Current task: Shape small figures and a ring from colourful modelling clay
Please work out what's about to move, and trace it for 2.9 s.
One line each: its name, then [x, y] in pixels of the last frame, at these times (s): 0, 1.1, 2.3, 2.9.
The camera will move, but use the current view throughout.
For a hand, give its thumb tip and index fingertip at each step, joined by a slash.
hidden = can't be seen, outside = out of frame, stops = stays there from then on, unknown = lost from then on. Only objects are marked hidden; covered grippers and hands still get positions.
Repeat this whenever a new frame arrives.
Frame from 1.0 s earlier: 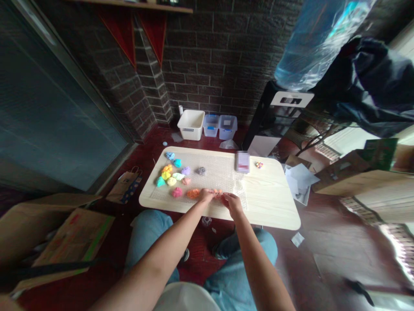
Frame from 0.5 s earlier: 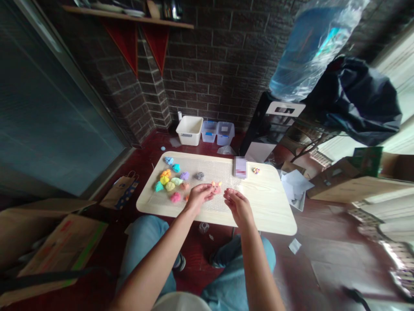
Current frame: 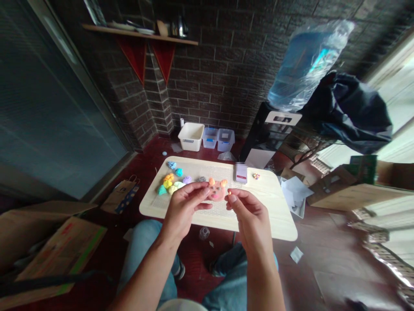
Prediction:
left hand: [210, 188]/[209, 185] [212, 196]/[210, 191] [214, 198]/[212, 192] [215, 198]/[214, 191]
right hand: [231, 196]/[230, 193] [234, 202]/[233, 198] [235, 204]/[233, 202] [241, 206]/[241, 199]

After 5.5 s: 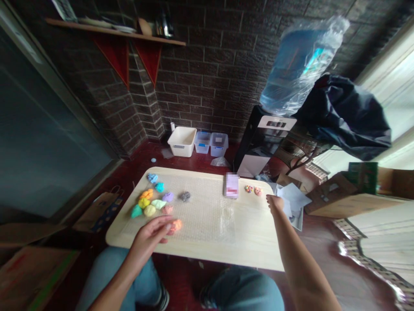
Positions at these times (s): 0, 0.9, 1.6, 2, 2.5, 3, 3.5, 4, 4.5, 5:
orange clay lump: [175, 226] [173, 231] [167, 268] [159, 275] [165, 264] [171, 267] [170, 263] [161, 277] [161, 280] [169, 273]
left hand: [172, 223]/[172, 219] [178, 236]/[177, 226] [171, 271]/[174, 252] [165, 278]/[170, 258] [165, 270]/[168, 252] [168, 272]/[175, 260] [165, 277]/[177, 246] [156, 284]/[166, 264] [157, 282]/[166, 267] [163, 290]/[171, 271]
right hand: [269, 189]/[271, 189] [193, 258]/[199, 248] [173, 276]/[176, 272] [163, 291]/[158, 285] [170, 271]/[167, 261] [167, 273]/[171, 268] [171, 275]/[173, 254] [159, 293]/[161, 277] [154, 296]/[159, 276] [173, 276]/[171, 277]

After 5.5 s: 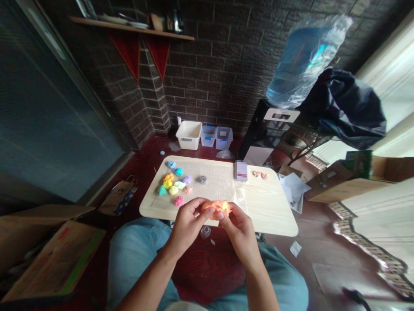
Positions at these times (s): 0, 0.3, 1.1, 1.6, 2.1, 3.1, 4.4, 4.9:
left hand: [214, 207]/[213, 208] [216, 207]/[215, 209] [215, 207]/[214, 207] [217, 210]/[216, 212] [210, 202]/[215, 204] [213, 199]/[214, 204] [214, 204]/[215, 204] [218, 206]/[215, 208]
right hand: [219, 211]/[216, 212] [220, 207]/[220, 215] [219, 211]/[221, 196] [222, 206]/[219, 211] [221, 207]/[221, 196] [219, 209]/[217, 215] [220, 209]/[220, 218] [224, 208]/[225, 222]

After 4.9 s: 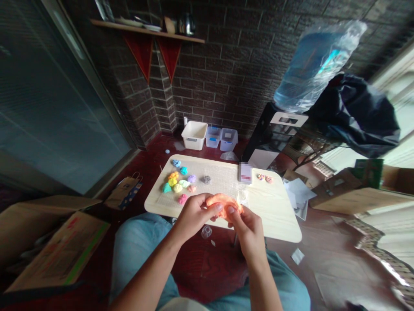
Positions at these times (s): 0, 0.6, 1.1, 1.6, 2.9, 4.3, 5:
orange clay lump: [223, 206] [212, 208] [203, 205] [215, 209] [218, 223] [202, 218] [225, 217]
left hand: [224, 205]/[221, 206] [209, 188]/[224, 197] [211, 189]/[202, 207] [213, 194]/[226, 195] [218, 202]/[230, 206] [214, 197]/[213, 207] [210, 197]/[226, 196]
right hand: [230, 207]/[231, 221] [226, 206]/[230, 209] [234, 205]/[232, 216] [215, 206]/[216, 195] [227, 213]/[222, 203] [244, 212]/[233, 207] [223, 207]/[219, 202]

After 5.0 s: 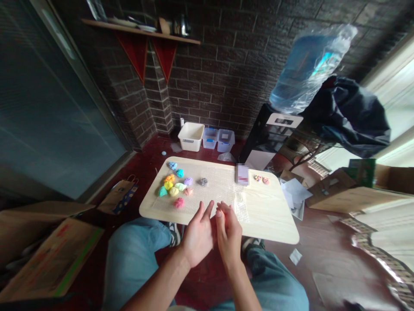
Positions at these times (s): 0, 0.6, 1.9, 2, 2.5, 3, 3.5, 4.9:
orange clay lump: [221, 222] [241, 221] [207, 229] [207, 229] [215, 226] [241, 225] [240, 229] [206, 232]
left hand: [206, 202]/[223, 200] [218, 214]/[222, 211] [219, 204]/[212, 228] [219, 204]/[210, 228] [209, 201]/[221, 194] [221, 209]/[225, 205] [223, 213]/[230, 215] [221, 215]/[222, 219]
right hand: [219, 212]/[215, 207] [243, 198]/[243, 221] [239, 219]/[233, 200] [240, 220]/[233, 200] [219, 213]/[220, 196] [255, 200]/[241, 220] [256, 205]/[237, 226] [239, 214]/[227, 207]

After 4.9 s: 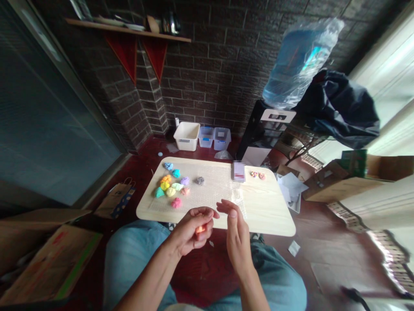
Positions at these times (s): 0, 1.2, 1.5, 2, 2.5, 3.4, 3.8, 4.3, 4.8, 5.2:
orange clay lump: [201, 230] [204, 216] [204, 218] [208, 225] hidden hidden hidden [199, 242] [194, 241] [204, 225]
left hand: [215, 212]/[216, 216] [199, 198]/[214, 199] [207, 204]/[212, 202] [205, 194]/[223, 189] [212, 208]/[229, 202] [186, 194]/[201, 184] [185, 179]/[205, 171] [196, 191]/[215, 179] [175, 187]/[199, 170] [186, 189]/[206, 170]
right hand: [232, 211]/[221, 204] [210, 220]/[207, 209] [214, 216]/[211, 203] [216, 211]/[202, 187] [217, 221]/[192, 217] [187, 204]/[187, 188] [196, 218]/[197, 189] [218, 210]/[215, 178] [205, 217]/[206, 185] [218, 201]/[218, 174]

